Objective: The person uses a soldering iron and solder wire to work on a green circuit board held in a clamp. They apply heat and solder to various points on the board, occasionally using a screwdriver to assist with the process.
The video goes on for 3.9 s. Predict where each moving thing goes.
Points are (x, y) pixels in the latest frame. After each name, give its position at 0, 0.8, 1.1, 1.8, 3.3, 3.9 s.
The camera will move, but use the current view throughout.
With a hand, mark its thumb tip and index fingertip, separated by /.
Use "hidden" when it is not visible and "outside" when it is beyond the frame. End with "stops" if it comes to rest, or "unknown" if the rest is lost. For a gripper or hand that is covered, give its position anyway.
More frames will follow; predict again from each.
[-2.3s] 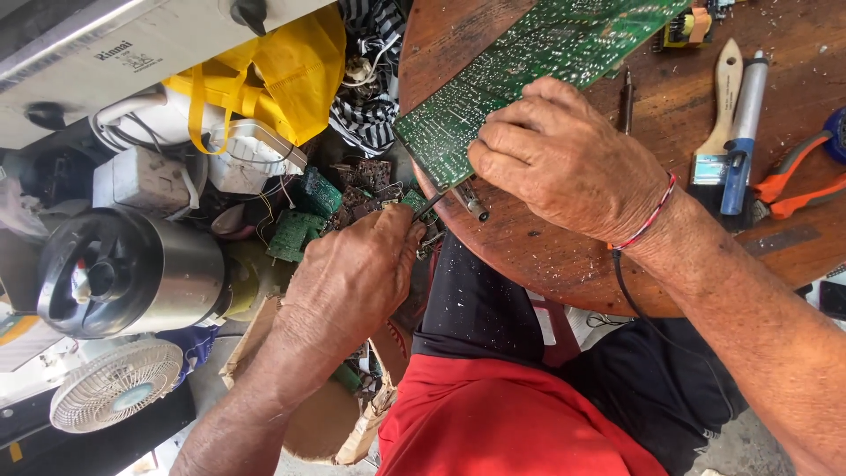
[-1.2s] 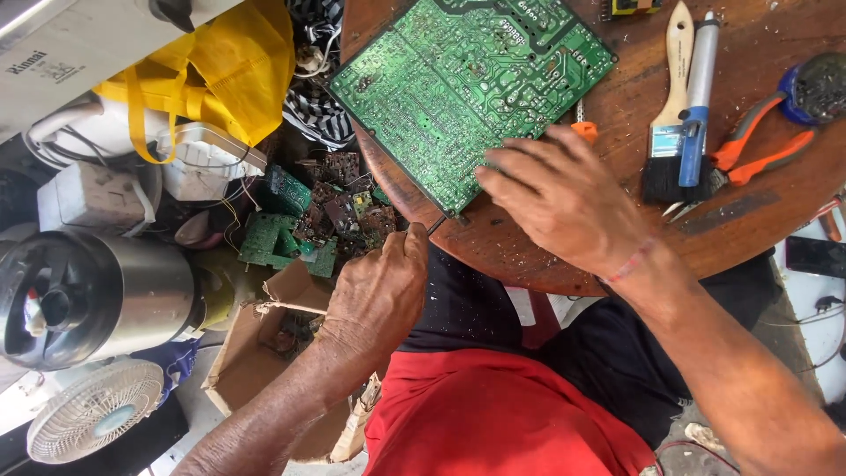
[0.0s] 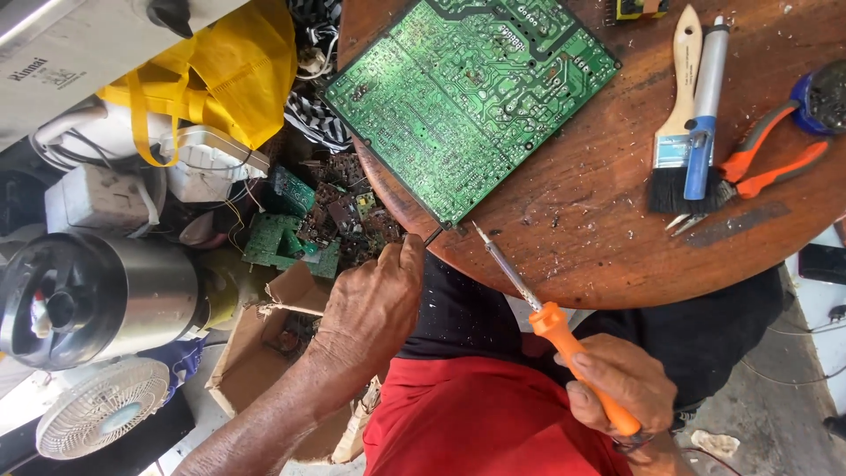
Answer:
orange soldering iron: (551, 324) (528, 299) (540, 292) (536, 293) (527, 299) (522, 301)
right hand: (574, 384)/(580, 358) (564, 352)/(560, 327) (579, 336)/(574, 312) (574, 345)/(569, 317) (551, 358)/(550, 327) (546, 356)/(542, 332)

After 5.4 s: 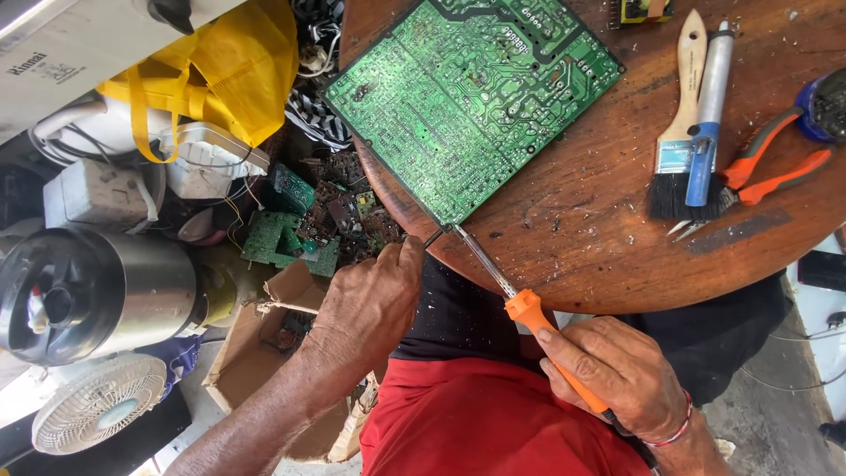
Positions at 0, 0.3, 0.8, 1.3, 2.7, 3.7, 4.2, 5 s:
orange soldering iron: (526, 309) (530, 312) (528, 310) (527, 306) (704, 361) outside (566, 321) (537, 314)
yellow screwdriver: (431, 239) (431, 241) (432, 240) (432, 239) (413, 244) (416, 233) (437, 241) (438, 242)
left hand: (394, 271)/(404, 260) (390, 272)/(403, 265) (394, 275)/(407, 263) (390, 272)/(406, 262) (409, 274)/(402, 251) (411, 263)/(404, 233) (419, 268)/(419, 256) (413, 275)/(417, 246)
right hand: (547, 357)/(543, 332) (552, 367)/(560, 331) (547, 367)/(557, 333) (546, 367)/(557, 324) (718, 443)/(741, 421) outside (585, 352)/(592, 329) (542, 337)/(557, 324)

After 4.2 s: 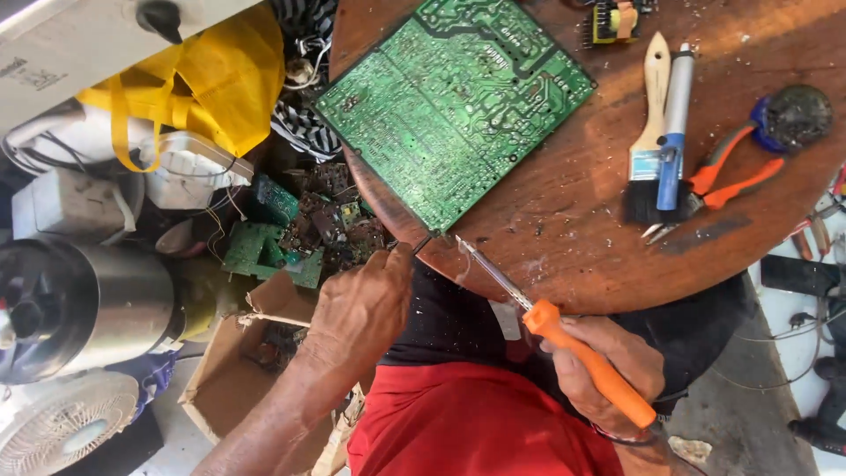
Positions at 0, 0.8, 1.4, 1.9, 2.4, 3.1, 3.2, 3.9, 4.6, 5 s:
orange soldering iron: (545, 320) (517, 314) (511, 316) (513, 316) (512, 317) (518, 310) (516, 311) (556, 318) (660, 352) (716, 388)
yellow screwdriver: (420, 246) (423, 248) (424, 247) (424, 247) (424, 248) (422, 247) (424, 246) (429, 253) (483, 283) (609, 175)
left hand: (403, 272)/(403, 260) (397, 279)/(401, 251) (394, 279)/(403, 256) (397, 279)/(402, 253) (400, 279)/(401, 251) (396, 281)/(401, 263) (400, 281)/(402, 258) (412, 273)/(412, 267) (476, 321)/(466, 320) (624, 237)/(614, 191)
right hand: (563, 349)/(569, 328) (522, 337)/(536, 323) (519, 346)/(528, 323) (520, 345)/(529, 322) (516, 350)/(528, 325) (524, 342)/(537, 320) (523, 342)/(534, 320) (563, 358)/(578, 331) (670, 429)/(683, 386) (723, 454)/(745, 423)

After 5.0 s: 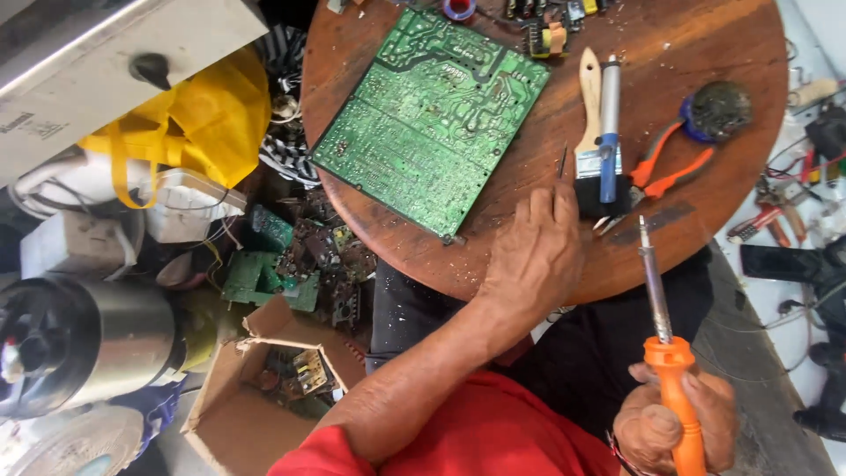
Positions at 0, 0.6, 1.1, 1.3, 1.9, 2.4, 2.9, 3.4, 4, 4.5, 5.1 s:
orange soldering iron: (669, 357) (661, 335) (671, 330) (667, 318) (577, 325) (526, 316) (549, 314) (547, 309) (555, 318) (539, 324) (534, 317)
yellow screwdriver: (560, 172) (555, 223) stops
red solder wire spool: (459, 7) (459, 7) outside outside (473, 341) (432, 329) (452, 330) (446, 327) (397, 297) (398, 276) (401, 269)
left hand: (576, 227)/(562, 185) (493, 0)/outside outside outside (463, 361)/(467, 300) (463, 326)/(453, 320) (485, 341)/(469, 324) (474, 319)/(469, 322) (421, 276)/(416, 285) (423, 266)/(415, 271) (426, 258)/(426, 267)
right hand: (679, 418)/(698, 387) (672, 374)/(675, 356) (673, 368)/(689, 348) (687, 333)/(627, 329) (532, 362)/(572, 363) (485, 369)/(518, 345) (522, 344)/(542, 344) (525, 340)/(538, 333) (558, 372)/(554, 338) (540, 363)/(557, 336) (526, 342)/(547, 329)

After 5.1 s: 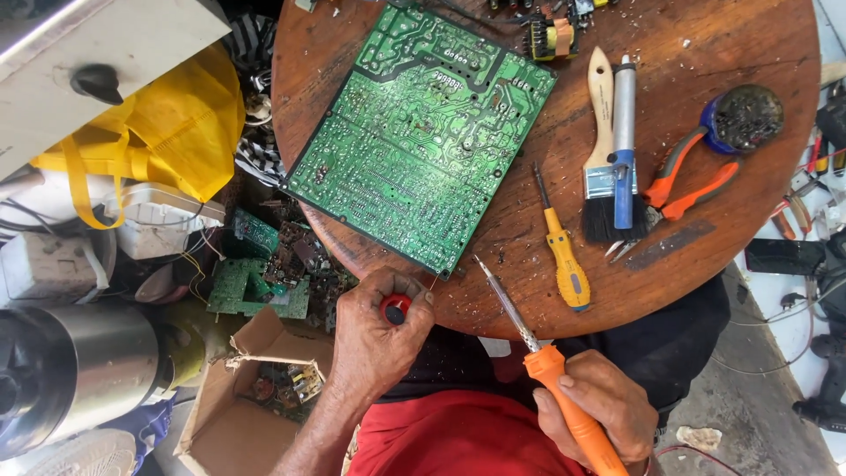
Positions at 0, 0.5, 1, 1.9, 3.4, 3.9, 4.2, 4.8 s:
orange soldering iron: (546, 365) (547, 362) (541, 361) (536, 360) (528, 357) stops
red solder wire spool: (395, 308) (384, 329) (395, 337) (412, 325) (417, 315) stops
left hand: (422, 297)/(422, 306) (407, 306)/(394, 317) (412, 317)/(406, 324) (434, 311)/(426, 316) (434, 305)/(431, 311) (441, 297)/(432, 307) stops
right hand: (537, 392)/(561, 382) (545, 386)/(561, 378) (538, 390)/(559, 375) (540, 389)/(558, 370) (532, 385)/(546, 368) stops

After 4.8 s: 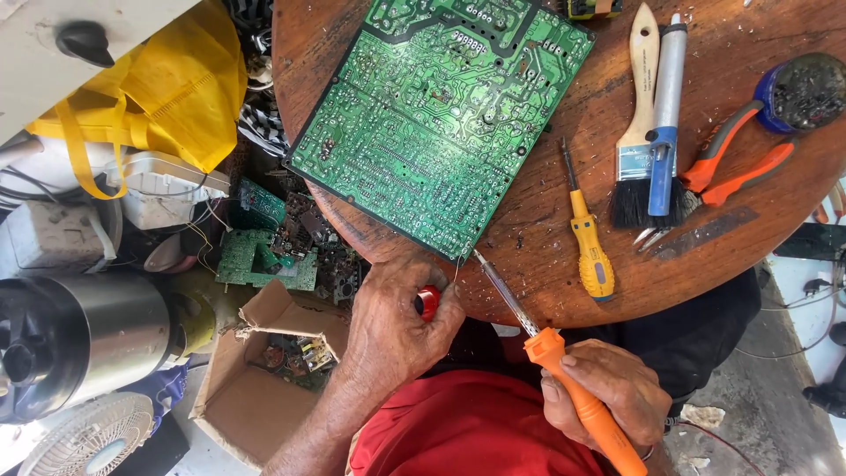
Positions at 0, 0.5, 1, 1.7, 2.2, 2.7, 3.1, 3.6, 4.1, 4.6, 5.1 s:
large green circuit board: (440, 116) (440, 116) (440, 116) (440, 116) (440, 116) (440, 116) (440, 116) (440, 116) (440, 116) (440, 116) (462, 131)
orange soldering iron: (546, 349) (547, 351) (545, 350) (544, 351) (542, 350) (543, 354) (548, 354) (544, 357) (536, 361) (543, 365) (556, 314)
red solder wire spool: (427, 303) (432, 299) (431, 301) (431, 300) (426, 301) (428, 303) (426, 302) (429, 300) (431, 299) (404, 305) (315, 246)
left hand: (453, 287)/(441, 298) (453, 284)/(446, 294) (452, 288)/(447, 295) (452, 284)/(444, 294) (450, 286)/(440, 297) (447, 291)/(442, 299) (448, 289)/(441, 298) (447, 289)/(442, 297) (448, 291)/(446, 295) (437, 292)/(429, 281) (341, 221)/(337, 231)
right hand: (546, 378)/(568, 362) (549, 380)/(568, 363) (547, 378)/(566, 360) (546, 379)/(566, 365) (545, 380)/(561, 364) (547, 387)/(565, 364) (552, 384)/(570, 368) (545, 386)/(567, 365) (535, 391)/(553, 375) (538, 404)/(561, 382) (542, 369)/(566, 329)

